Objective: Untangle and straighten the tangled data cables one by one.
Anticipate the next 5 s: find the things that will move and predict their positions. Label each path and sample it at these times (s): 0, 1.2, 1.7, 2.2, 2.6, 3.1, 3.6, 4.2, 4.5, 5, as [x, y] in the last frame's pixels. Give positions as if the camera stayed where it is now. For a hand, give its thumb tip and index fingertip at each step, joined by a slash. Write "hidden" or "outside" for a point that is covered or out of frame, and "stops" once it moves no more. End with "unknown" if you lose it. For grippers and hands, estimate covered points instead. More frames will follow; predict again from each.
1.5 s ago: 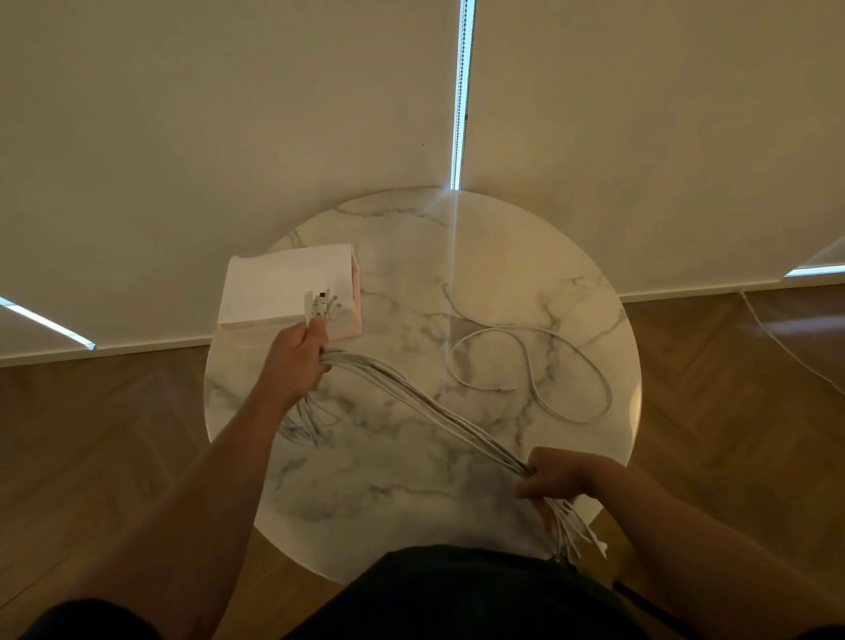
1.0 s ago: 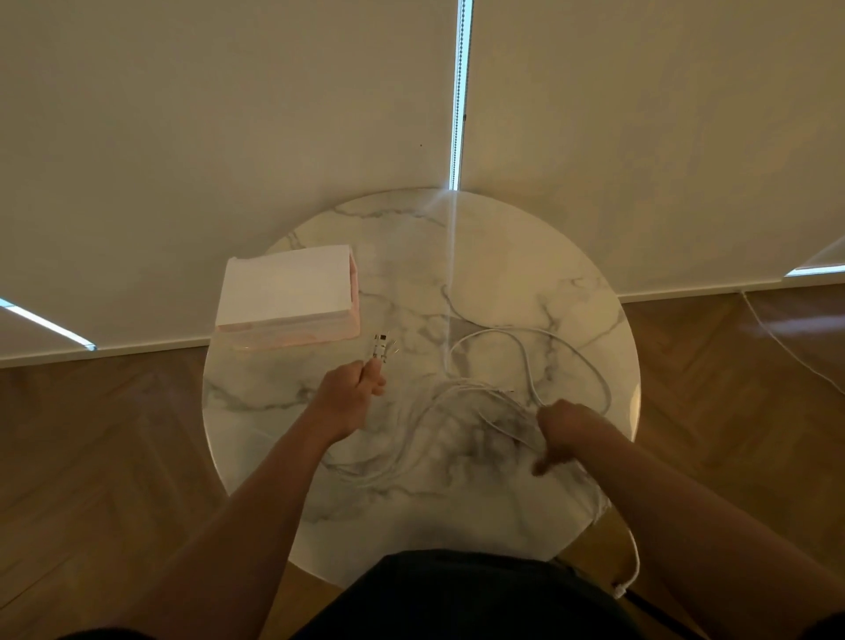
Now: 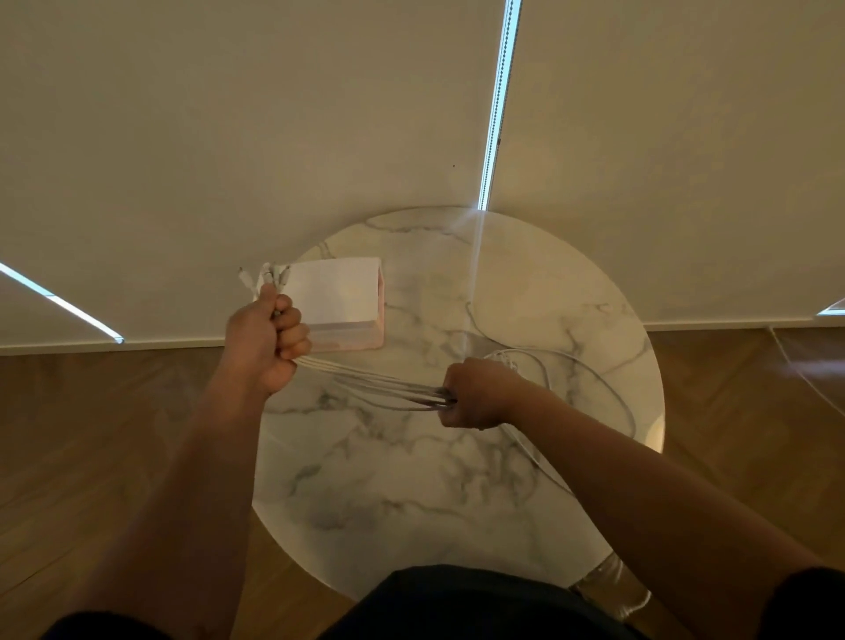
bundle of white data cables: [422, 396] [424, 477] [444, 466] [430, 447] [467, 493] [432, 445] [443, 469] [437, 443] [438, 442] [444, 459]
left hand: [268, 286]/[279, 311] [307, 324]/[312, 347] [371, 314]/[375, 341] [254, 299]/[265, 322] [328, 316]/[334, 340] [308, 285]/[322, 309] [302, 345]/[316, 364] [299, 324]/[313, 339] [293, 327]/[305, 339] [300, 334]/[316, 349]
right hand: [446, 409]/[461, 409] [528, 497]/[535, 505] [438, 514]/[428, 428] [562, 533]/[581, 530] [606, 586]/[624, 567] [448, 485]/[460, 480] [562, 531]/[580, 536] [517, 503]/[516, 514] [555, 506]/[567, 535] [560, 464]/[563, 470]

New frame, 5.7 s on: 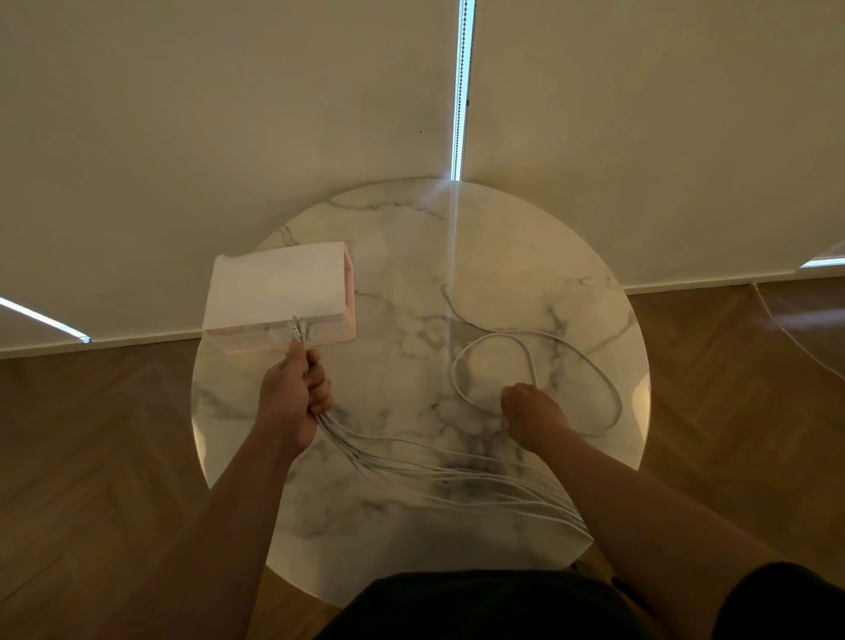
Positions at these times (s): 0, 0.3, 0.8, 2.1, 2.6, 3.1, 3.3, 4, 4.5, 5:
bundle of white data cables: [429, 472] [428, 479] [434, 491] [427, 509] [406, 514] [390, 509] [414, 452] [424, 528] [423, 487] [410, 477]
single white data cable: [544, 366] [543, 368] [543, 368] [547, 358] [575, 376] [589, 397] [577, 414] [518, 395] [450, 431] [436, 411]
left hand: [297, 339]/[318, 358] [302, 347]/[322, 366] [304, 363]/[322, 384] [343, 379]/[359, 393] [350, 357]/[383, 382] [348, 351]/[356, 368] [277, 337]/[280, 348] [390, 375]/[397, 402] [296, 360]/[295, 373] [237, 373]/[230, 378]
right hand: [512, 412]/[510, 408] [469, 426]/[470, 421] [472, 402]/[443, 386] [437, 364]/[431, 371] [395, 413]/[387, 409] [392, 460]/[404, 471] [436, 482]/[462, 509] [423, 400]/[423, 417] [473, 447]/[494, 472] [525, 432]/[558, 460]

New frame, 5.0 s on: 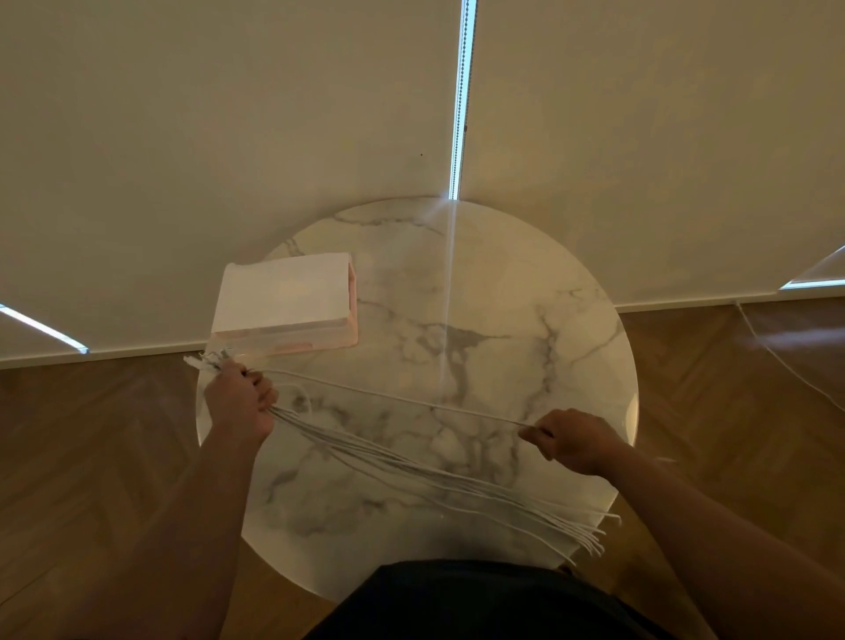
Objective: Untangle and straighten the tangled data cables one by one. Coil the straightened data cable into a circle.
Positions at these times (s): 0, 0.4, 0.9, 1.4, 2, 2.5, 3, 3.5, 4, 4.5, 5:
bundle of white data cables: [409, 472] [405, 482] [414, 467] [412, 408] [452, 369] [459, 371] [493, 271] [349, 173] [407, 197] [489, 225] [512, 165]
single white data cable: [436, 406] [477, 400] hidden hidden hidden hidden hidden hidden hidden hidden hidden
left hand: [246, 370]/[241, 373] [251, 354]/[270, 364] [333, 300]/[339, 324] [275, 306]/[284, 319] [301, 407]/[306, 400] [345, 336]/[341, 374] [432, 205]/[416, 276] [60, 11]/[115, 116] [258, 97]/[249, 182] [413, 232]/[390, 296] [366, 333]/[349, 384]
right hand: [519, 428]/[551, 455] [517, 418]/[534, 442] [402, 440]/[392, 369] [367, 412]/[409, 419] [485, 371]/[505, 392] [438, 379]/[469, 399] [485, 315]/[541, 335] [515, 344]/[563, 356] [524, 392]/[528, 351] [445, 242]/[473, 271] [546, 144]/[563, 194]

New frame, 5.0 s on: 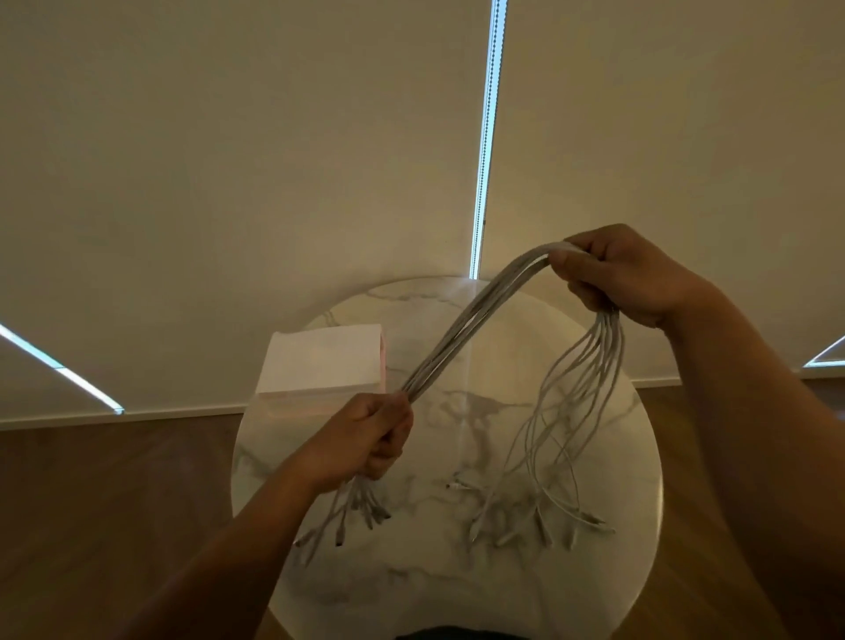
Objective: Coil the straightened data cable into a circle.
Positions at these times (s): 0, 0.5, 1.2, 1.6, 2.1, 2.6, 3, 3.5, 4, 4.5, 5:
bundle of white data cables: [528, 264] [493, 370] [537, 344] [530, 353] [512, 414] [481, 417] [467, 401] [469, 467] [462, 478] stops
left hand: [413, 390]/[394, 435] [437, 341]/[405, 391] [429, 334]/[412, 387] [447, 342]/[434, 395] [474, 414]/[444, 444] [415, 387]/[452, 402] [398, 338]/[421, 351] [461, 373]/[457, 404] [480, 407]/[465, 422] [474, 412]/[453, 425] [473, 420]/[453, 430]
right hand: [553, 249]/[569, 284] [474, 381]/[446, 387] [489, 284]/[501, 321] [463, 295]/[510, 326] [464, 396]/[490, 417] [439, 417]/[450, 440] [437, 423]/[446, 461] [435, 279]/[415, 289] [390, 356]/[377, 369] [405, 320]/[378, 335] [402, 371]/[408, 376]

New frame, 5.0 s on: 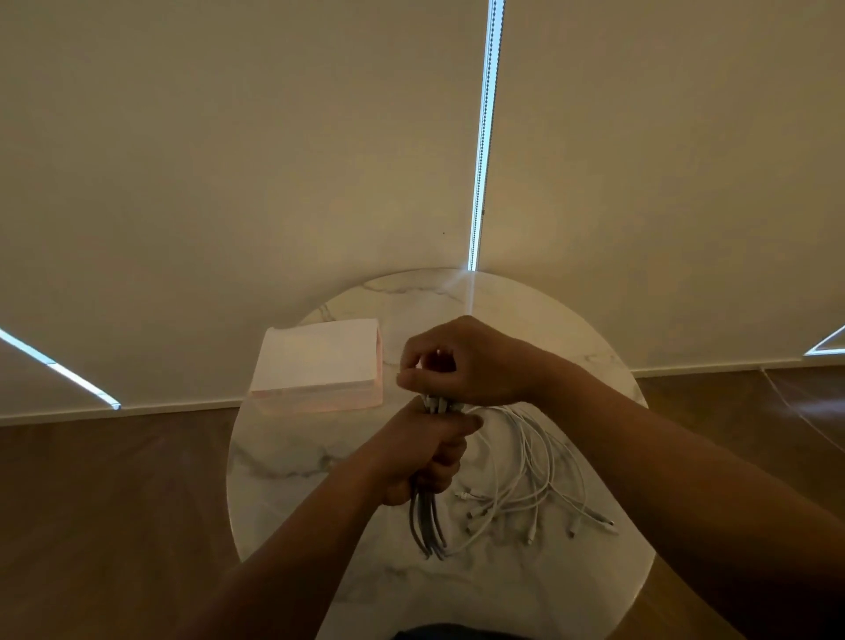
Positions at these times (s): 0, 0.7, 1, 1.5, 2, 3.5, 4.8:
bundle of white data cables: [462, 488] [466, 489] [470, 486] [462, 502] [460, 499] [466, 495] [465, 410]
left hand: [472, 423]/[451, 435] [485, 420]/[457, 439] [464, 406]/[462, 443] [468, 413]/[461, 446] [463, 397]/[464, 443] [443, 381]/[456, 411] [333, 374]/[338, 370]
right hand: [397, 374]/[404, 378] [424, 373]/[433, 383] [434, 363]/[443, 380] [448, 360]/[412, 382] [426, 373]/[432, 386] [428, 337]/[421, 366] [431, 379]/[473, 402]

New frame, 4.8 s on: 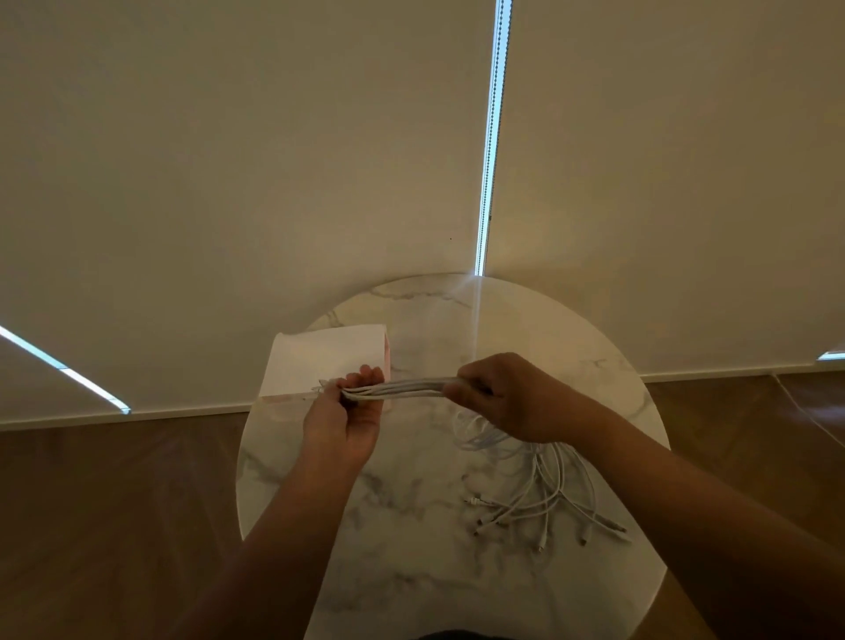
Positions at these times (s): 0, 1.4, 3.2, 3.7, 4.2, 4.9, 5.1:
bundle of white data cables: [475, 416] [516, 375] hidden [320, 279] [384, 279] [461, 360] [486, 368]
left hand: [343, 380]/[348, 376] [437, 292]/[413, 347] unknown
right hand: [441, 385]/[483, 408] [469, 325]/[504, 352] unknown

